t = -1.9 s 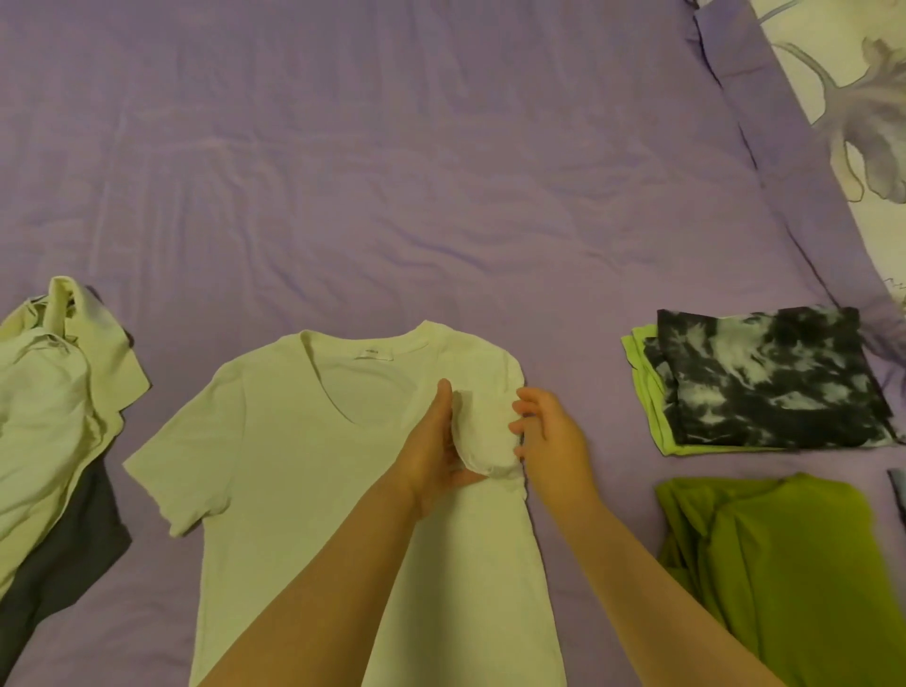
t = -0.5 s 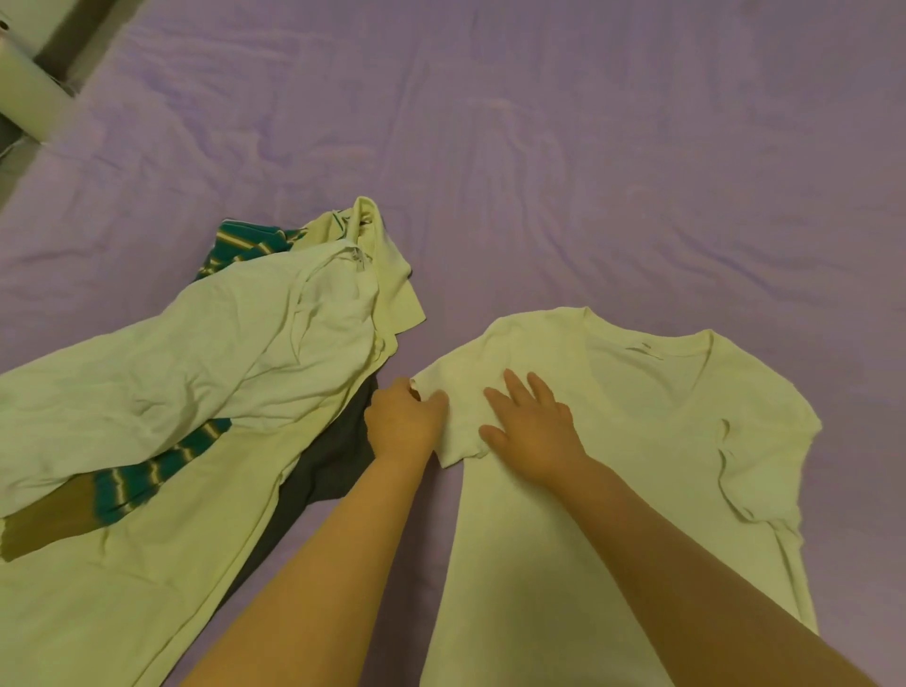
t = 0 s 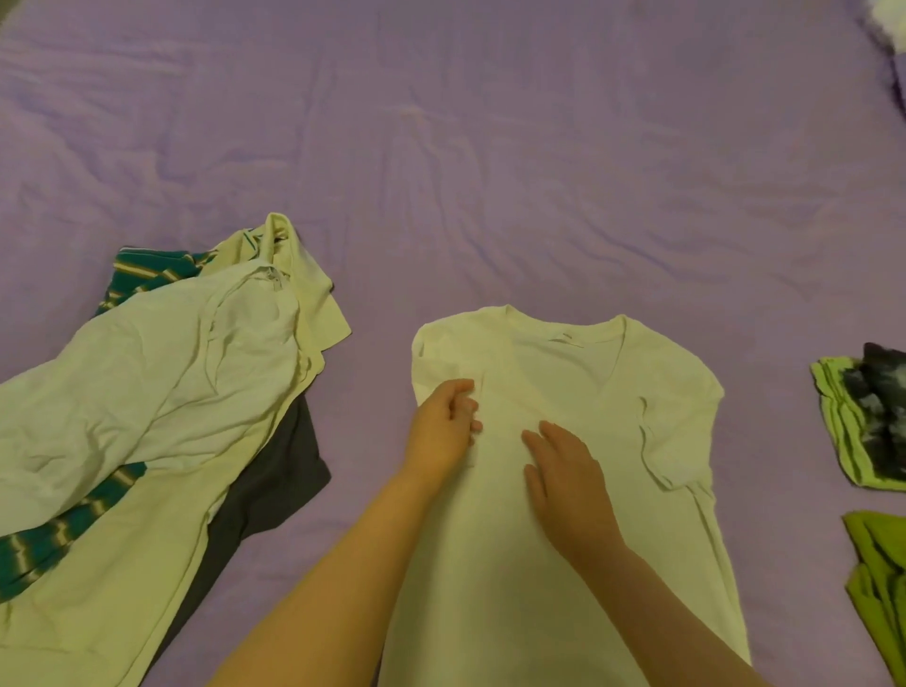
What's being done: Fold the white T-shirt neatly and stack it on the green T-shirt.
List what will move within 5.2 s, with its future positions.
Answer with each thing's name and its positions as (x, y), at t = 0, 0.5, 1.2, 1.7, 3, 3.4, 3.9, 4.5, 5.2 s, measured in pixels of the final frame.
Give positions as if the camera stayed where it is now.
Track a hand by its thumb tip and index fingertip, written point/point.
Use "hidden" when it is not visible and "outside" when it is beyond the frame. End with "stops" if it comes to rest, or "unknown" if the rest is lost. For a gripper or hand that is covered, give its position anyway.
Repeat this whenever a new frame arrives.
white V-neck T-shirt: (559, 517) (564, 541) (576, 588) (579, 581) (567, 467) (563, 442) (557, 437) (554, 437) (498, 418)
left hand: (462, 399)/(469, 385) (491, 440)/(463, 388) outside outside (475, 372)/(458, 382) (454, 316)/(459, 313) (442, 306)/(448, 293) (649, 369)/(628, 365) (406, 352)/(452, 352)
right hand: (529, 471)/(525, 436) (541, 513)/(539, 464) outside outside (667, 385)/(696, 412) (659, 361)/(683, 365) (691, 339)/(703, 338) (677, 436)/(700, 403) (432, 424)/(455, 341)

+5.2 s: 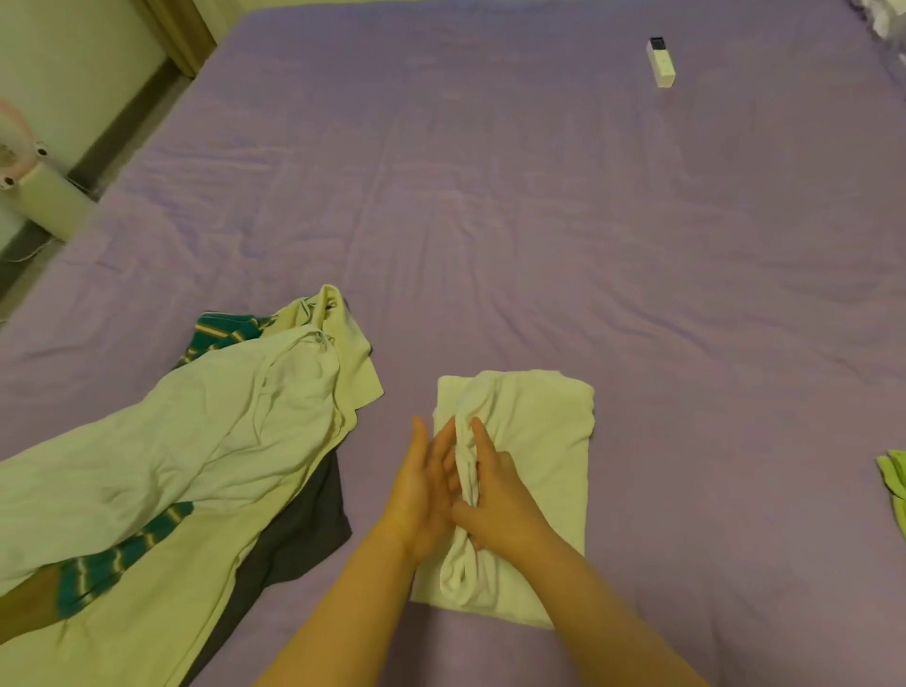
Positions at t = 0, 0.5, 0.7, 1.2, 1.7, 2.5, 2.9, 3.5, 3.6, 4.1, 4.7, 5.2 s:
white V-neck T-shirt: (512, 489) (503, 498) (507, 504) (719, 672) outside outside outside outside outside hidden hidden hidden
white crew-neck T-shirt with black logo: (177, 439) (177, 439) (177, 439) (177, 439) (177, 439) (177, 439) (177, 439) (177, 439) (177, 439) (177, 439) (177, 439) (183, 468)
left hand: (423, 418)/(470, 420) (462, 456)/(436, 451) (483, 448)/(477, 446) (670, 584)/(670, 560) outside outside outside outside outside outside outside (168, 427)/(173, 402)
right hand: (445, 490)/(473, 409) (543, 480)/(576, 465) (536, 476)/(542, 476) (801, 618)/(789, 560) outside outside outside outside outside outside (168, 548)/(197, 560) (257, 388)/(268, 382)

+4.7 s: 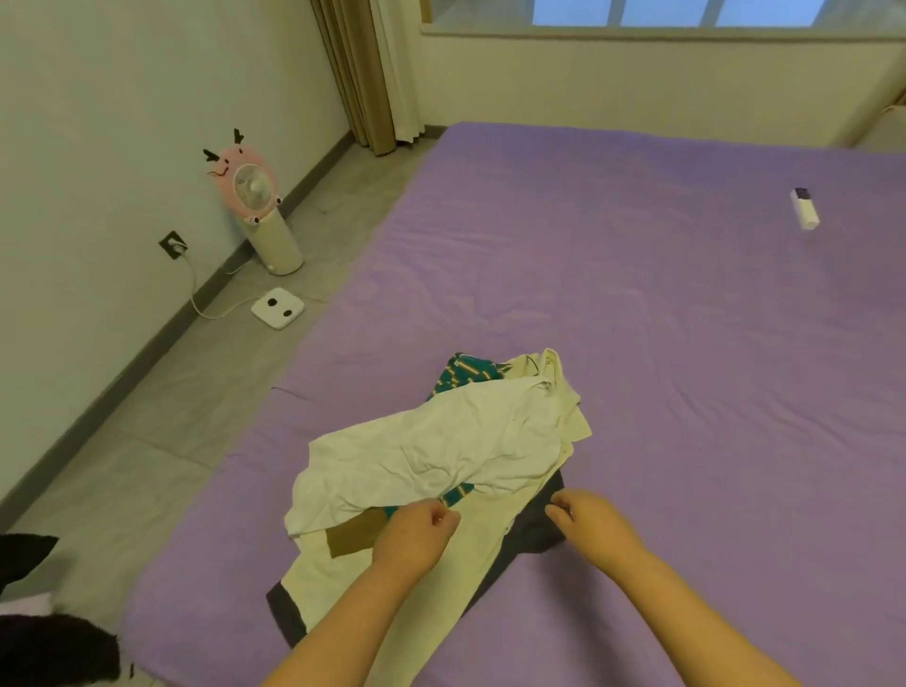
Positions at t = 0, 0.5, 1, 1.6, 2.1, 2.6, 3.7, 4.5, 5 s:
white crew-neck T-shirt with black logo: (432, 450) (423, 464) (432, 458) (541, 373) (545, 493) outside outside outside outside
left hand: (454, 507)/(453, 519) (468, 431)/(460, 415) (444, 400)/(440, 401) (386, 308)/(394, 316) (329, 267)/(317, 358) (179, 669)/outside unknown
right hand: (548, 503)/(553, 515) (524, 416)/(521, 412) (535, 393)/(532, 400) (709, 275)/(715, 315) outside unknown

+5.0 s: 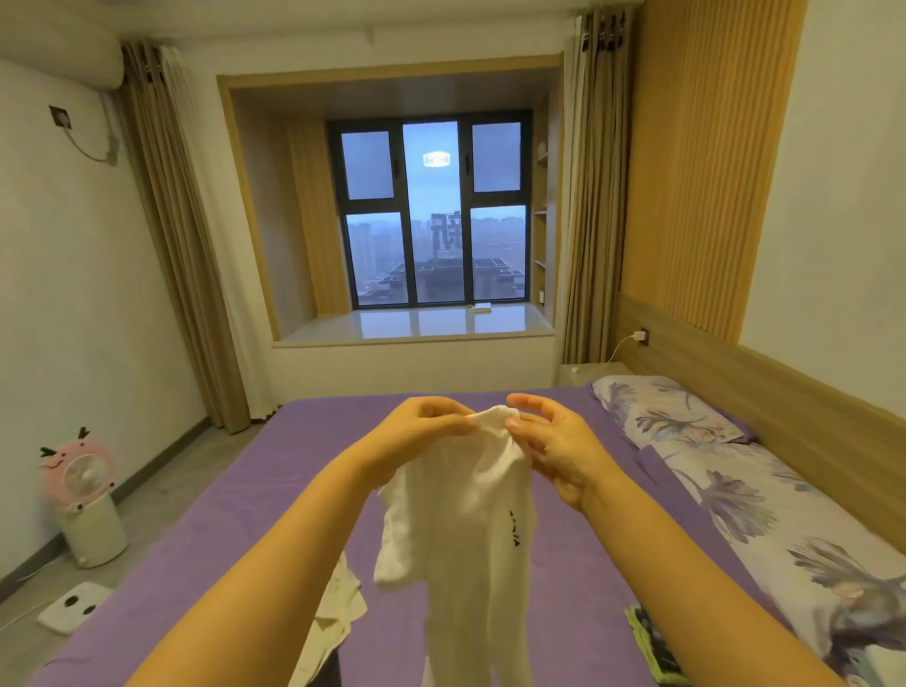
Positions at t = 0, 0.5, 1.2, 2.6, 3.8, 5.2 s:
white crew-neck T-shirt with black logo: (470, 559) (464, 563) (421, 568) (473, 670) outside outside
left hand: (483, 415)/(486, 421) (436, 398)/(440, 404) (359, 411)/(362, 419) (359, 522)/(334, 546) (409, 576)/(409, 584) outside
right hand: (503, 418)/(502, 401) (464, 461)/(465, 428) (505, 470)/(513, 488) (563, 510)/(565, 535) (535, 576)/(539, 583) outside

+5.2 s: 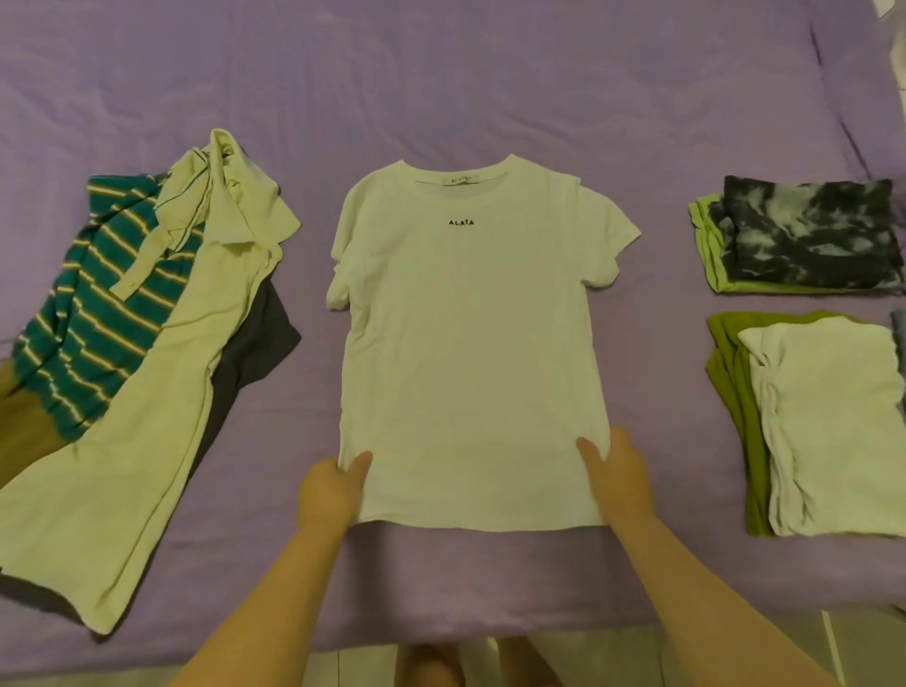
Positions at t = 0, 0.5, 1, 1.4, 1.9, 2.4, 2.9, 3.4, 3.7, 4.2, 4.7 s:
white crew-neck T-shirt with black logo: (471, 347) (472, 348) (475, 322) (481, 285) (484, 268) (477, 301) (466, 297) (451, 284) (453, 285) (462, 300) (469, 331)
left hand: (362, 454)/(350, 483) (453, 406)/(442, 375) (541, 281)/(536, 270) (579, 204)/(572, 199) (526, 170)/(570, 189) (431, 220)/(437, 225) (331, 247)/(331, 258) (332, 225)/(315, 234) (299, 230)/(296, 234) (366, 241)/(378, 227) (400, 278)/(388, 242)
right hand: (581, 438)/(592, 439) (571, 415)/(588, 386) (594, 246)/(619, 254) (621, 228)/(631, 228) (567, 221)/(579, 195) (507, 242)/(508, 209) (362, 253)/(366, 223) (346, 246)/(358, 204) (340, 253)/(356, 213) (425, 276)/(440, 272) (431, 314)/(434, 272)

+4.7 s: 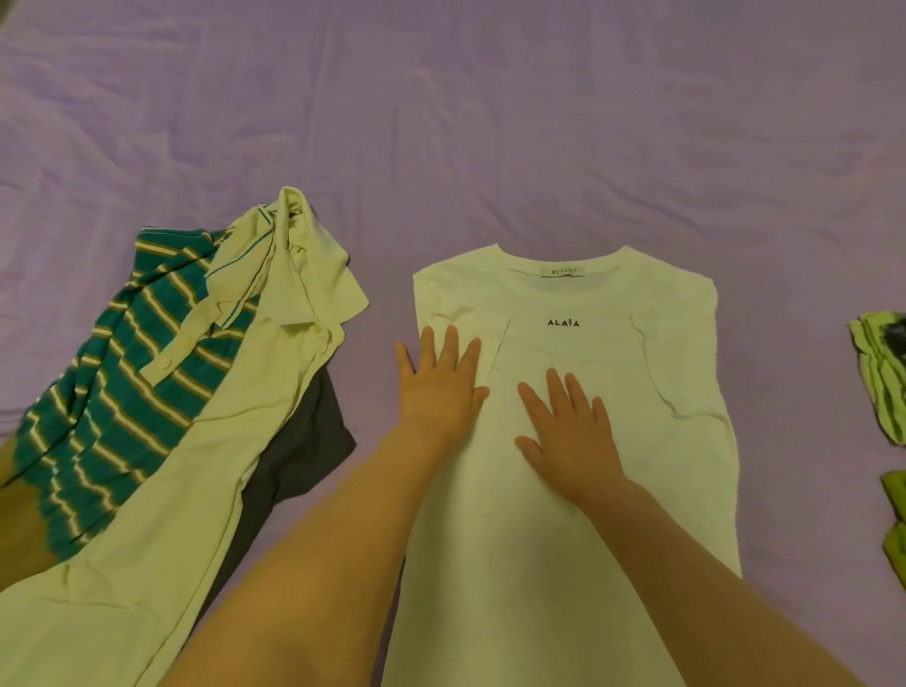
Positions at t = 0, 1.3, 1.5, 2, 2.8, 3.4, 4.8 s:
white crew-neck T-shirt with black logo: (566, 460) (574, 493) (581, 489) (574, 436) (579, 356) (568, 360) (482, 351)
left hand: (482, 381)/(470, 334) outside/(526, 681) (521, 632)/(509, 638) (473, 414)/(472, 416) (434, 266)/(437, 256) (564, 325)/(545, 278) (409, 323)/(417, 335)
right hand: (518, 430)/(525, 376) outside/(604, 686) (632, 643)/(649, 642) (668, 435)/(696, 459) (699, 251)/(707, 256) (611, 310)/(618, 285) (439, 360)/(448, 324)

